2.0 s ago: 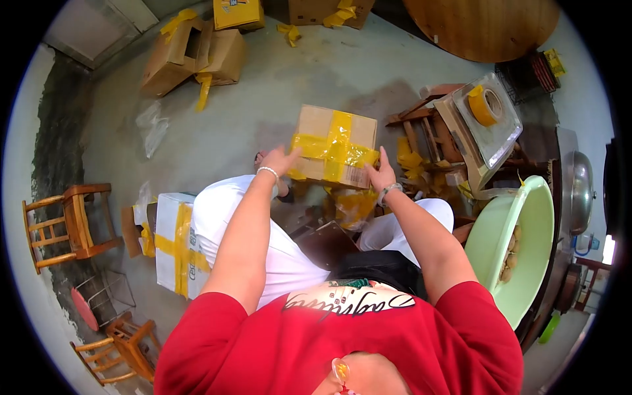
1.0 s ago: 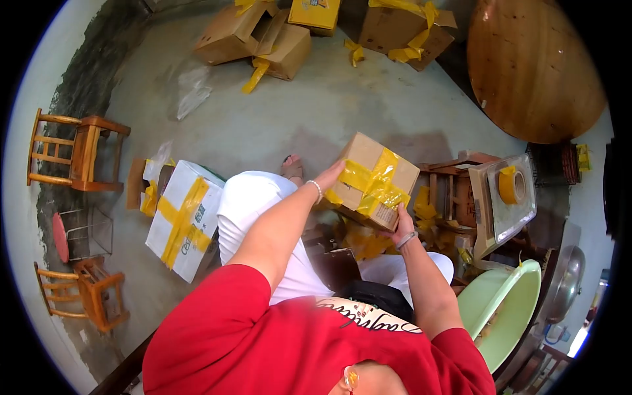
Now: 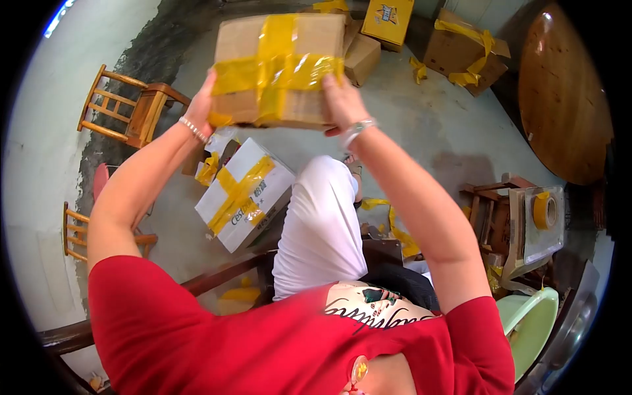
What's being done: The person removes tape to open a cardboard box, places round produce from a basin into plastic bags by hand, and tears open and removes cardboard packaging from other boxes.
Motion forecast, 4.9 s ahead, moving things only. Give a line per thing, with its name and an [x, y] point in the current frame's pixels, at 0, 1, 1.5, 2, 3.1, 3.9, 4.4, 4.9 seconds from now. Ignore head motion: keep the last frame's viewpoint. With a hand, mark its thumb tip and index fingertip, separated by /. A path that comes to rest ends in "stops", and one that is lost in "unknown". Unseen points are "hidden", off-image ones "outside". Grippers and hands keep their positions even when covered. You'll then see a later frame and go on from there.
brown cardboard box with yellow tape and blue logo: [278, 71] [219, 149] [229, 165] [206, 162] [203, 134] hidden hidden hidden
light green plastic basin: [527, 328] [527, 328] [527, 328] [527, 328] [527, 328] [527, 328] [527, 328] [517, 377]
left hand: [214, 69]/[239, 74] [219, 146]/[226, 129] [228, 112]/[223, 101] [181, 107]/[172, 108] [225, 144]/[222, 133] [478, 263]/[483, 255] [514, 292]/[529, 280] [531, 280]/[532, 279]
right hand: [325, 77]/[330, 75] [328, 149]/[321, 141] [446, 186]/[440, 178] [460, 209]/[455, 202] [505, 338]/[507, 333] [528, 310]/[529, 306] [528, 319]/[531, 312] [488, 360]/[485, 358]

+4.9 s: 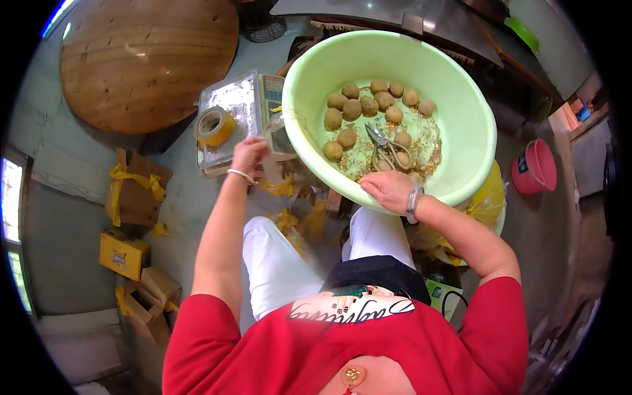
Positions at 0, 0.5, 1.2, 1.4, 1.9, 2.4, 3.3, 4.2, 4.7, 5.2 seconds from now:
roll of yellow tape: [214, 126] [214, 126] [214, 126] [214, 126] [214, 126] [213, 127] [222, 98] [432, 133] [432, 143] [433, 142]
light green plastic basin: [389, 118] [391, 117] [395, 122] [391, 124] [373, 122] [355, 117] [376, 119] [395, 124] [396, 128] [401, 132]
strip of clear tape: [275, 124] [276, 107] [275, 109] [290, 153] [291, 138] [299, 140] [299, 140] hidden hidden hidden
yellow plastic bag: [482, 202] [482, 202] [482, 202] [482, 202] [482, 202] [482, 202] [482, 202] [482, 202] [482, 202] [469, 208]
left hand: [265, 143]/[265, 141] [245, 97]/[247, 95] [262, 103]/[266, 93] [279, 150]/[278, 146] [279, 159]/[279, 155] [206, 151]/[193, 140] [214, 125]/[205, 109] [359, 150]/[356, 148] stops
right hand: [366, 188]/[368, 188] [361, 201]/[365, 187] [358, 202]/[363, 190] [358, 202]/[360, 186] [325, 141]/[325, 133] [324, 197]/[313, 174] [334, 191]/[319, 173] [437, 143]/[439, 129] [434, 138]/[432, 130] [485, 225]/[481, 226]

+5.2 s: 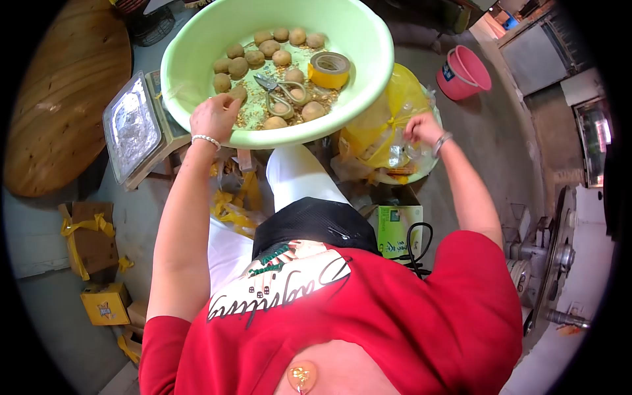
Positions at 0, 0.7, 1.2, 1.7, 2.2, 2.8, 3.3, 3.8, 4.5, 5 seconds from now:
clear plastic bag: hidden hidden hidden [406, 147] [396, 146] [398, 123] [266, 140] [263, 140] [242, 163] [250, 151]
left hand: [236, 102]/[231, 103] [236, 101]/[230, 103] [236, 99]/[230, 100] [234, 99]/[230, 100] [232, 100]/[228, 101] [271, 114]/[261, 80] [261, 130]/[277, 121] [222, 159]/[225, 162] [209, 153]/[203, 136] [204, 152]/[214, 145]
right hand: [412, 131]/[406, 133] [363, 149]/[361, 143] [402, 148]/[399, 142] [412, 151]/[415, 146] [399, 148]/[400, 144] [431, 134]/[420, 128] [285, 124]/[279, 123] [301, 107]/[311, 105] [292, 179]/[279, 159] [298, 153]/[286, 126]

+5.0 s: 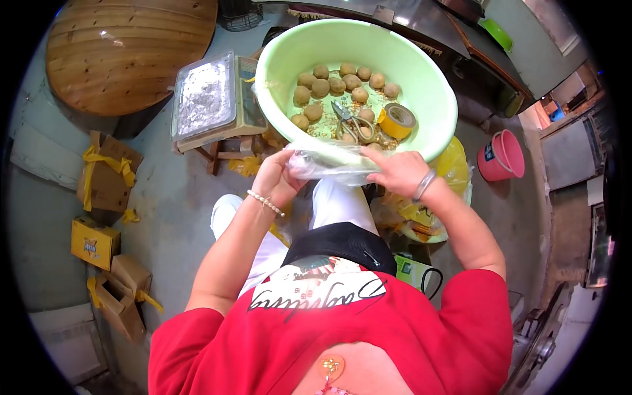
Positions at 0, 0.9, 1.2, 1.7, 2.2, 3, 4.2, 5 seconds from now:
metal scissors: [351, 122] [341, 111] [388, 91] [399, 108] [400, 102] stops
clear plastic bag: [332, 163] [352, 139] [359, 140] [362, 138] [363, 141] [346, 130] [341, 118] [340, 132]
round brown potato: [320, 88] [320, 88] [320, 88] [320, 88] [320, 88] [318, 89] [344, 118] [344, 133]
left hand: [292, 147]/[301, 146] [328, 112]/[324, 110] [333, 119]/[326, 121] [335, 127]/[328, 126] [331, 126]/[328, 125] [334, 123]/[328, 121] [328, 117]/[321, 118] [322, 118]/[318, 120]
right hand: [371, 180]/[366, 155] [347, 125]/[350, 114] [386, 104]/[392, 98] [387, 116]/[390, 111] [393, 118]/[386, 99] [319, 92]/[319, 78] [340, 107]/[339, 115] [359, 146]/[357, 140]

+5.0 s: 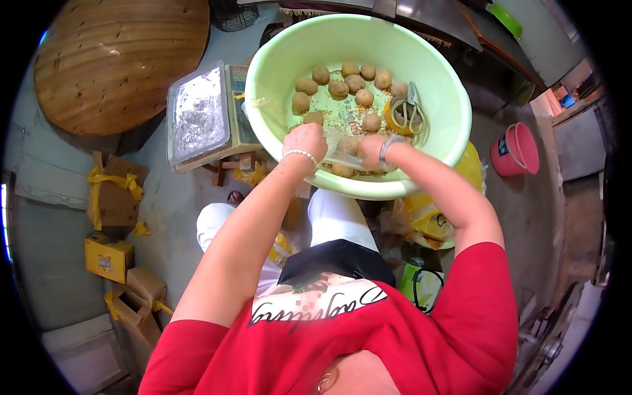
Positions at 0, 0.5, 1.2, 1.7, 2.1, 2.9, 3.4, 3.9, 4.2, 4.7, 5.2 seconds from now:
clear plastic bag: [342, 150] [345, 125] [343, 129] [334, 122] [326, 135] [329, 135] [334, 140] [330, 148] [329, 154] [319, 140] [330, 144]
round brown potato: [347, 148] [333, 164] [347, 134] [320, 132] [296, 131] hidden hidden hidden hidden hidden [342, 147]
round brown potato: [343, 168] [343, 168] [343, 168] [343, 168] [343, 168] [343, 168] [342, 123] [327, 141] [319, 152] [331, 154] [343, 157]
round brown potato: [371, 122] [371, 122] [371, 122] [371, 122] [335, 109] [372, 122] stops
left hand: [320, 137]/[317, 139] [316, 123]/[315, 123] [320, 124]/[316, 127] [332, 143]/[331, 139] [315, 113]/[311, 118] [314, 111]/[311, 115] [311, 115]/[308, 117] [313, 111]/[308, 113] [313, 109]/[311, 112] [309, 105]/[308, 110] [303, 103]/[301, 106]
right hand: [364, 165]/[362, 156] [364, 118]/[345, 92] [370, 144]/[363, 146] [360, 160]/[356, 157] [334, 109]/[321, 100] [346, 149]/[348, 149] [338, 125]/[335, 124] [324, 135]/[326, 134] [332, 146]/[347, 129] [327, 113]/[333, 109] [350, 133]/[353, 129]

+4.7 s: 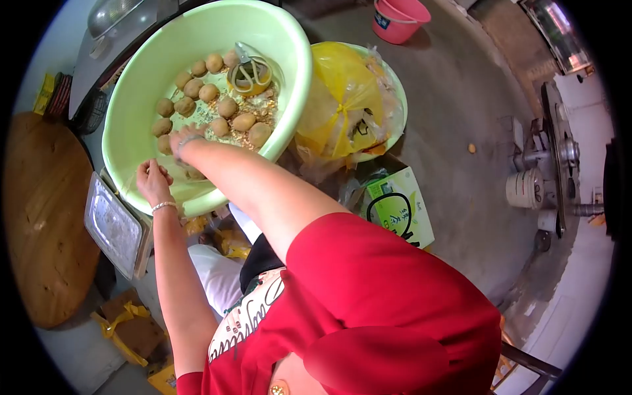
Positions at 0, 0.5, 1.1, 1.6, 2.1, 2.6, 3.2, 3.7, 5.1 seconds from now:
light green plastic basin: [207, 107] [207, 107] [207, 107] [207, 107] [207, 107] [207, 107] [193, 113] [190, 120] [191, 101]
clear plastic bag: [184, 173] [191, 169] [204, 169] [211, 164] [197, 178] [224, 179] [190, 286] hidden hidden
round brown potato: [200, 175] [208, 170] [213, 168] [219, 170] hidden hidden hidden hidden hidden
left hand: [153, 157]/[156, 160] [146, 162]/[149, 164] [179, 155]/[176, 143] [191, 153]/[188, 142] [181, 173]/[177, 160] [191, 188]/[183, 181] [184, 297]/[182, 291] [194, 318]/[193, 314] [187, 379]/[186, 374]
right hand: [174, 146]/[177, 136] [205, 141]/[206, 134] [188, 157]/[165, 156] [224, 146]/[204, 146] [333, 141]/[326, 144] [201, 176]/[191, 169] [187, 193]/[188, 190] [186, 219]/[161, 204] [196, 178]/[171, 166]

